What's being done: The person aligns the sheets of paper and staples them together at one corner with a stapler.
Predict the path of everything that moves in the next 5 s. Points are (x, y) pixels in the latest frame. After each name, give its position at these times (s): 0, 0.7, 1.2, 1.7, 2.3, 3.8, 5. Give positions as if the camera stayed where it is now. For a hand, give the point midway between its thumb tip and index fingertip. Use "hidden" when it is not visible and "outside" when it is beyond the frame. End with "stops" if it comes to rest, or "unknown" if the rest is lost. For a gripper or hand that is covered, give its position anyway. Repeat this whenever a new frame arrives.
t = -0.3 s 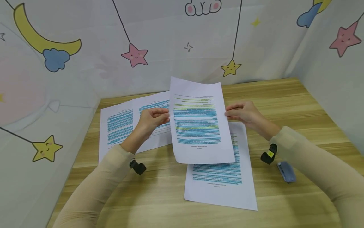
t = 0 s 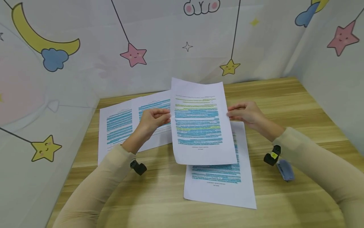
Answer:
sheet with yellow and blue highlights: (200, 123) (206, 130) (212, 138) (216, 146) (219, 155) (219, 157) (217, 159)
left hand: (167, 114) (173, 120) (179, 126) (184, 132) (188, 138) (188, 144) (182, 143)
right hand: (223, 111) (230, 118) (237, 126) (240, 135) (243, 145) (243, 148) (233, 133)

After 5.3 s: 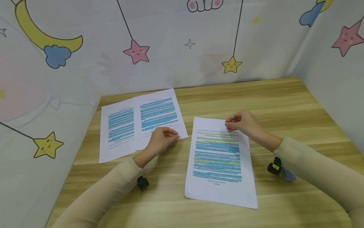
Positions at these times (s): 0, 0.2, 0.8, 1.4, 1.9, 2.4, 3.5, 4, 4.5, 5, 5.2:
left hand: (175, 136) (167, 131) (147, 123) (134, 119) (129, 119) (128, 119) (131, 121) (131, 121) (132, 119) (136, 117) (139, 116)
right hand: (222, 124) (214, 120) (199, 111) (188, 106) (183, 105) (178, 105) (176, 106) (174, 105) (174, 104) (179, 103) (182, 102)

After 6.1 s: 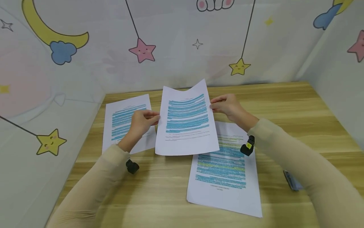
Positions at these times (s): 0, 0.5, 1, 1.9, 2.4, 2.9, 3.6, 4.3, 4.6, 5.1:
sheet with blue highlights: (186, 120) (195, 122) (205, 129) (222, 146) (223, 154) (223, 158) (225, 161) (225, 163) stops
left hand: (157, 116) (165, 117) (173, 122) (188, 135) (191, 141) (191, 145) (192, 149) (191, 152) stops
right hand: (206, 104) (218, 108) (229, 115) (247, 134) (247, 143) (248, 147) (248, 151) (249, 153) (250, 154) (248, 151)

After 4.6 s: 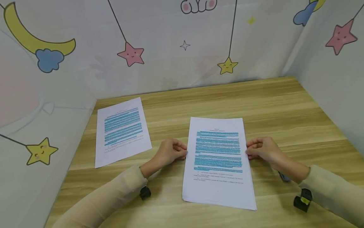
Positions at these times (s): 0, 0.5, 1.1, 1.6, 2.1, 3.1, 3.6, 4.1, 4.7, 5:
left hand: (184, 151) (184, 151) (173, 144) (153, 141) (131, 140) (90, 141) (90, 139) (93, 139) stops
right hand: (241, 148) (239, 145) (218, 133) (198, 125) (181, 122) (158, 117) (149, 118) (144, 120) stops

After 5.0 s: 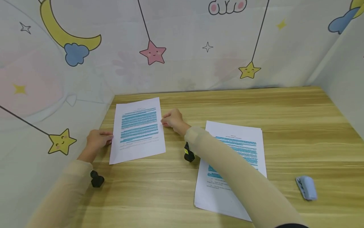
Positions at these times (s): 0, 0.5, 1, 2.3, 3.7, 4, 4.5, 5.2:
sheet with blue highlights: (138, 129) (138, 128) (138, 123) (142, 128) (161, 126) (167, 126) (175, 128) (191, 132)
left hand: (111, 135) (111, 135) (111, 134) (117, 132) (132, 128) (137, 127) (145, 127) (159, 130)
right hand: (160, 120) (160, 119) (161, 119) (163, 119) (182, 119) (188, 119) (197, 120) (215, 127)

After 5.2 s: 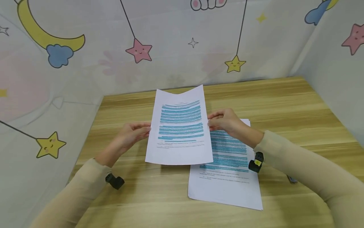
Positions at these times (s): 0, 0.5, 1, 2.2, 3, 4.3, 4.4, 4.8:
sheet with blue highlights: (180, 127) (192, 130) (201, 134) (220, 146) (223, 152) stops
left hand: (149, 127) (159, 129) (168, 132) (186, 143) (191, 149) (188, 144) stops
right hand: (204, 121) (217, 126) (227, 131) (245, 145) (247, 151) (253, 145) (252, 144) (251, 143)

